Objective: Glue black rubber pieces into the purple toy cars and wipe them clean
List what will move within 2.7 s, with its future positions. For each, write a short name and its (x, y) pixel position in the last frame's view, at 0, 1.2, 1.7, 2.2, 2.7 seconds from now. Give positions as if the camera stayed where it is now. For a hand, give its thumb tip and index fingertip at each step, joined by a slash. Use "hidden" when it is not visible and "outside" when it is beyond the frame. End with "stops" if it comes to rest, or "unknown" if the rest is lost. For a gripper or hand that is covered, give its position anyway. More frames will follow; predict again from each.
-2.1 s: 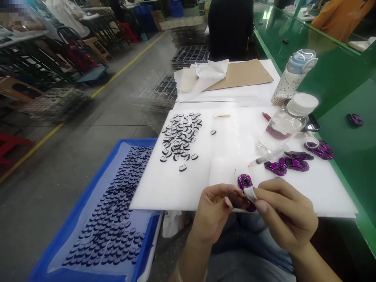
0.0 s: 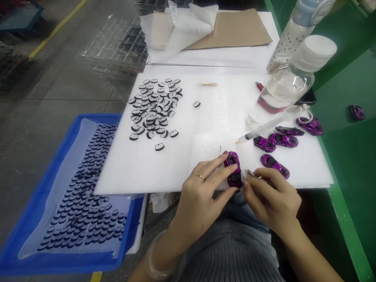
purple toy car: (233, 169) hidden outside outside hidden
purple toy car: (356, 113) (366, 125) (235, 170) (233, 178) (242, 183)
white wiping cloth: (247, 175) (286, 144) stops
glue syringe: (261, 129) (261, 129) (261, 129) (330, 165) (318, 166)
left hand: (231, 182)/(236, 166) (234, 182)/(237, 168) (222, 185)/(238, 171) (234, 195)/(244, 174) (248, 193)/(242, 168)
right hand: (249, 183)/(246, 181) (373, 116)/outside (243, 173)/(239, 164) (284, 177)/(268, 173) (356, 161)/(275, 187)

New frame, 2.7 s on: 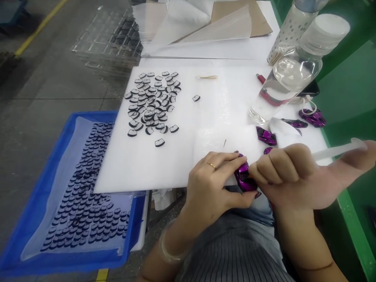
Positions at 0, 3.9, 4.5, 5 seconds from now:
purple toy car: (245, 176) (237, 160) stops
white wiping cloth: (284, 132) hidden hidden (247, 188)
glue syringe: (326, 154) (257, 126) stops
small black rubber piece: hidden hidden (208, 193) (237, 184)
left hand: (252, 185)/(246, 160) (127, 207)/(123, 204) (189, 198)/(195, 191) (239, 181)/(236, 167)

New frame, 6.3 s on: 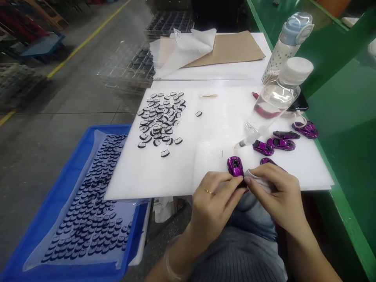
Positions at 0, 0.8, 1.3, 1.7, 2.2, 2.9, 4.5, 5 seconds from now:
purple toy car: (236, 168) (235, 170) (237, 173) (335, 167) (361, 199) stops
purple toy car: (305, 130) (305, 130) (305, 130) (305, 130) (312, 134) (230, 182) (236, 181) (238, 180)
white wiping cloth: (256, 179) (243, 180) (277, 161) (274, 152) stops
glue syringe: (253, 138) (253, 138) (253, 138) (253, 138) (253, 138) (279, 136) (275, 169) (284, 176)
left hand: (240, 185)/(244, 177) (233, 184)/(237, 167) (236, 185)/(232, 159) (235, 187)/(236, 169) (238, 187)/(237, 172) (233, 198)/(239, 176) (241, 189)/(238, 168) (241, 188)/(238, 167)
right hand: (248, 176)/(249, 177) (245, 184)/(240, 181) (257, 155)/(262, 144) (326, 168)/(341, 162) (311, 137)/(322, 125) (253, 144)/(248, 148) (294, 157)/(269, 182) unknown

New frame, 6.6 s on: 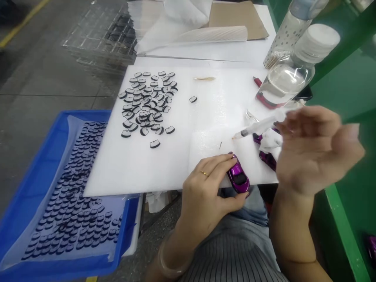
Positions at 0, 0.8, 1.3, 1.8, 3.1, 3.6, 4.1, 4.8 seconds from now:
purple toy car: (237, 175) (232, 165) stops
white wiping cloth: (271, 142) (276, 145) (278, 147) (272, 150) hidden (335, 82) (236, 179) (239, 190)
clear bottle with white cap: (288, 74) (288, 74) (288, 74) (288, 74) hidden (275, 82) stops
small black rubber piece: hidden hidden hidden (164, 175) (243, 182) (229, 181) (227, 187) (231, 183)
left hand: (238, 181)/(236, 161) (102, 214)/(94, 213) unknown

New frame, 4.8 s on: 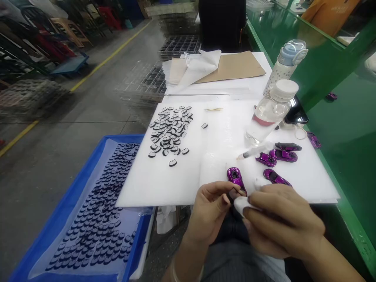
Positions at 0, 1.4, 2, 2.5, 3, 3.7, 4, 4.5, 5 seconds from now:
purple toy car: (236, 179) (236, 186) (236, 185) (308, 212) outside outside outside outside hidden
purple toy car: (332, 96) (332, 96) (332, 96) (332, 96) (342, 103) (236, 186) (242, 195) (249, 195) (249, 195)
white wiping cloth: (243, 205) (252, 187) (283, 164) stops
glue syringe: (256, 151) (256, 151) (256, 151) (256, 151) (256, 151) (255, 151) (289, 152) (315, 177) (316, 179)
small black rubber piece: (233, 196) (238, 191) (239, 191) hidden hidden hidden hidden hidden hidden
left hand: (233, 198)/(237, 189) (234, 193)/(237, 177) (228, 194)/(235, 169) (234, 194)/(237, 180) (236, 193)/(237, 179) (231, 202)/(236, 191) (243, 212)/(251, 188) (255, 203)/(249, 179) (257, 202)/(251, 181)
right hand: (254, 206)/(250, 212) (245, 187)/(246, 190) (236, 183)/(244, 169) (359, 191)/outside (333, 107)/(336, 105) (248, 165)/(251, 160) (258, 152)/(249, 155) (350, 162)/(304, 198) (335, 161)/(300, 197)

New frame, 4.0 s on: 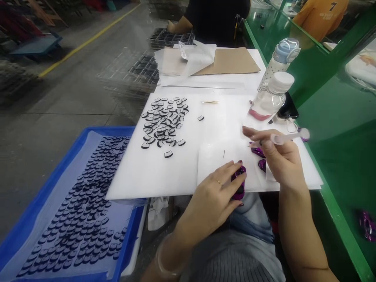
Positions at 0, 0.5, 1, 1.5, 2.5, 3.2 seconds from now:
purple toy car: (239, 183) (245, 181) stops
glue syringe: (283, 139) (306, 159) (305, 162) (311, 183) (261, 135) (257, 137)
short thin pick: (224, 154) (224, 154) (224, 154) (224, 154) (224, 154) (249, 181)
left hand: (240, 198)/(247, 175) (250, 189)/(246, 167) (253, 188)/(247, 169) (256, 186)/(247, 168) (262, 195)/(248, 170) (259, 190)/(244, 170)
right hand: (256, 139)/(247, 143) (336, 141)/(296, 178) (323, 144)/(292, 179) (281, 175)/(293, 195) (254, 128)/(261, 148) (262, 187)/(260, 177)

